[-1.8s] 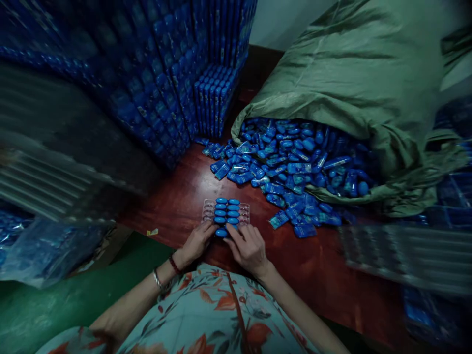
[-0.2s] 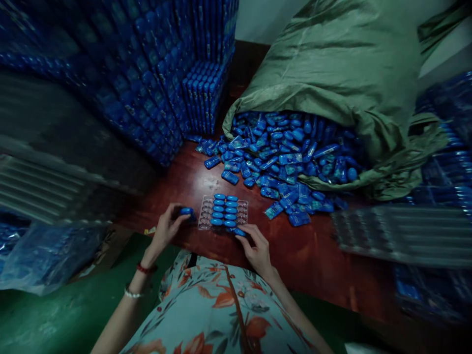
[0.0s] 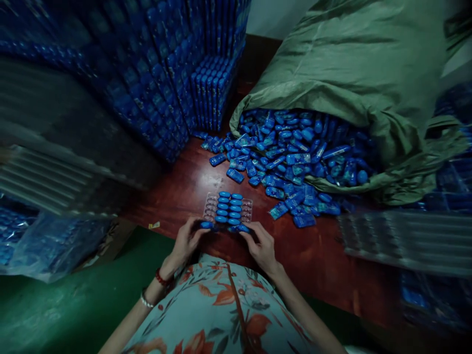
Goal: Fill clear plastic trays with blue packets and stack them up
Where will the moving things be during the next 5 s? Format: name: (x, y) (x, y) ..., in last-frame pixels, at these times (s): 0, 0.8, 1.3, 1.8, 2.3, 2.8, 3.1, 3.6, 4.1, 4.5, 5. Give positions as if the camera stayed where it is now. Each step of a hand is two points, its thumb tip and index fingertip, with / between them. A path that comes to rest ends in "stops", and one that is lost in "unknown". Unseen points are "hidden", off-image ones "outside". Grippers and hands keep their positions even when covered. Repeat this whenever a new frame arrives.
blue packet: (206, 225) (209, 229) (212, 229) (217, 227) stops
blue packet: (242, 228) (245, 233) (235, 233) (235, 229) stops
blue packet: (235, 175) (235, 175) (235, 175) (235, 175) (235, 175) (235, 175) (235, 175) (234, 176) (204, 181) (191, 200) (205, 195)
blue packet: (278, 210) (278, 210) (278, 210) (278, 210) (278, 210) (278, 210) (278, 210) (277, 206) (269, 207) (252, 198) (250, 200)
left hand: (205, 227)/(202, 220) (204, 234)/(209, 221) (207, 237)/(214, 231) (205, 233)/(219, 224) (208, 239)/(222, 231) (211, 238)/(225, 229) (210, 234)/(222, 228) (239, 176)/(231, 165) (205, 181)/(203, 175) (189, 207)/(192, 197) (196, 196)/(200, 192)
right hand: (244, 231)/(243, 224) (251, 237)/(252, 227) (248, 243)/(233, 230) (248, 238)/(232, 227) (248, 236)/(233, 228) (241, 235)/(228, 229) (235, 235)/(226, 226) (269, 205)/(290, 196) (270, 202)/(270, 197) (255, 203)/(255, 190) (255, 201)/(252, 197)

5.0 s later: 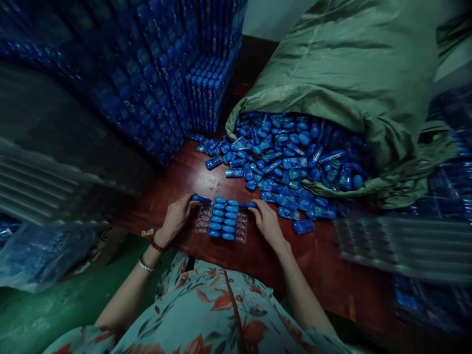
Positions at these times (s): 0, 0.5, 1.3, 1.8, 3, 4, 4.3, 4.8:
blue packet: (213, 162) (213, 162) (211, 163) (191, 208) (204, 205) stops
blue packet: (234, 173) (234, 173) (235, 176) (251, 217) (244, 211) (239, 210) stops
blue packet: hidden hidden hidden hidden hidden (242, 167) (201, 172) (200, 211)
blue packet: hidden hidden hidden hidden hidden (260, 229) (245, 222) (244, 219)
left hand: (192, 201)/(197, 197) (196, 205)/(206, 202) (210, 166)/(209, 163) (192, 210)/(190, 206) (202, 208)/(214, 208) (237, 168)/(245, 166) (202, 175)/(204, 162) (196, 218)/(206, 209)
right hand: (252, 206)/(249, 202) (248, 206)/(242, 205) (244, 177)/(238, 173) (258, 221)/(254, 216) (257, 210)/(247, 200) (265, 230)/(270, 225) (254, 228)/(242, 219) (255, 224)/(239, 218)

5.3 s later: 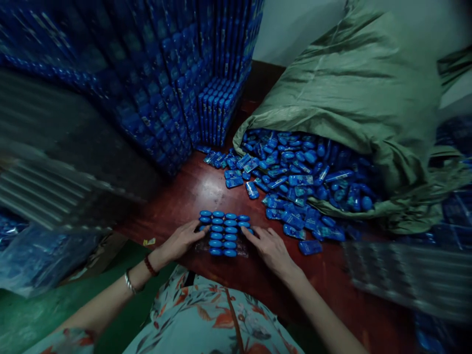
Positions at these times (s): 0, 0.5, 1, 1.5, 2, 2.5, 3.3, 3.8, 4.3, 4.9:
blue packet: hidden (235, 181) (229, 176) (172, 214) (197, 234) (198, 232) (203, 229) stops
blue packet: (251, 190) (251, 190) (250, 194) (251, 246) (241, 239) stops
blue packet: hidden hidden hidden hidden hidden hidden hidden (219, 159) (185, 206) (198, 236)
blue packet: hidden hidden hidden hidden hidden hidden (231, 175) (262, 223) (250, 246) (244, 243)
left hand: (200, 235)/(213, 230) (219, 186)/(217, 190) (227, 178)/(227, 173) (166, 217)/(165, 212) (189, 238)/(197, 230) (187, 237)/(200, 230) (198, 222)/(205, 215) (221, 165)/(225, 159) (179, 207)/(175, 203) (188, 243)/(200, 234)
right hand: (259, 237)/(242, 227) (254, 231)/(242, 221) (251, 197)/(253, 193) (260, 255)/(255, 247) (249, 244)/(238, 244) (244, 241)/(239, 228) (236, 178)/(231, 175) (260, 228)/(260, 215) (252, 253)/(251, 244) (256, 250)/(239, 244)

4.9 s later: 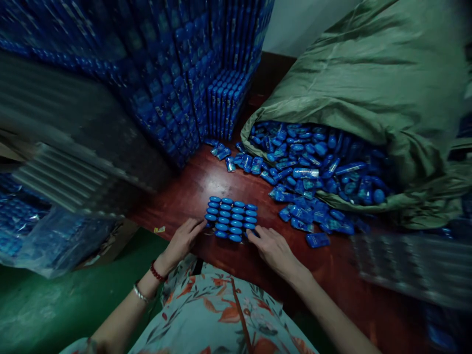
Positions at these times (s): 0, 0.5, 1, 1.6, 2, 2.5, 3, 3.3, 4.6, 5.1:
clear plastic tray: (230, 219) (230, 219) (230, 219) (230, 219) (230, 219) (230, 219) (230, 219) (230, 219) hidden (224, 71)
blue packet: hidden hidden (231, 159) (183, 203) (194, 233) (207, 229) (208, 237) (208, 235) hidden hidden
blue packet: hidden hidden (244, 160) (256, 186) (273, 209) (268, 248) (252, 243) (248, 241) hidden hidden
left hand: (197, 231)/(209, 223) (204, 227)/(215, 223) (239, 171)/(237, 157) (180, 202)/(177, 198) (193, 235)/(192, 230) (200, 237)/(215, 232) (197, 248)/(211, 239) (201, 242)/(214, 236) unknown
right hand: (263, 239)/(246, 233) (256, 235)/(242, 228) (250, 166)/(243, 160) (253, 189)/(253, 179) (270, 209)/(274, 201) (271, 251)/(271, 241) (259, 247)/(252, 239) (260, 246)/(252, 238) unknown

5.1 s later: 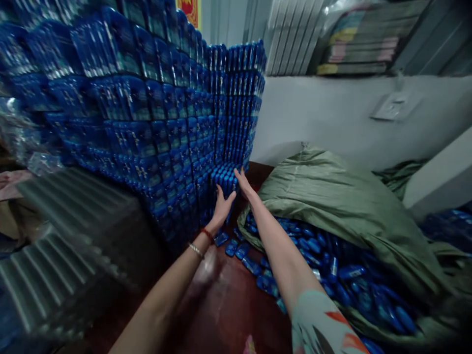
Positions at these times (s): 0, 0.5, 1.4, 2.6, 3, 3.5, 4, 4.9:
left hand: (234, 190)/(218, 183) (222, 230)/(222, 226) (264, 326)/(261, 299) outside outside outside outside outside

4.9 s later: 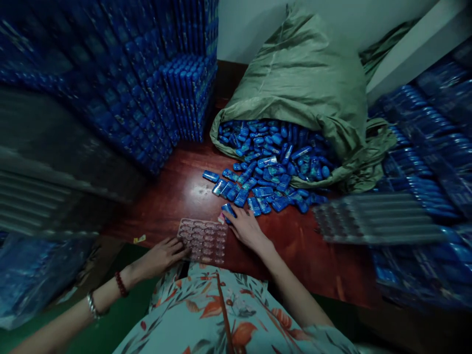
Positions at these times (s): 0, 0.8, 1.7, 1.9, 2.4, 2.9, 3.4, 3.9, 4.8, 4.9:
clear plastic tray: (202, 242) (222, 234) (223, 221) stops
blue packet: (229, 211) (253, 226) (281, 226) (280, 226) (232, 222) (226, 221) (225, 222) (228, 217) (229, 204) (229, 204)
blue packet: hidden hidden (249, 211) (248, 208) (238, 204) (234, 197) (212, 221) (216, 217) (217, 202) (217, 202)
left hand: (179, 258)/(191, 250) (206, 247)/(208, 240) (257, 226)/(260, 225) (249, 224)/(254, 221) (237, 202)/(231, 199) (234, 199)/(231, 196) (203, 224)/(211, 221) (212, 225)/(218, 222) (229, 186)/(232, 177) (225, 185)/(228, 178)
right hand: (233, 224)/(224, 211) (233, 201)/(225, 197) (284, 228)/(284, 227) (290, 224)/(282, 229) (235, 226)/(233, 218) (236, 227)/(229, 217) (239, 228)/(228, 218) (228, 221)/(222, 216) (243, 192)/(238, 189) (249, 193)/(247, 184)

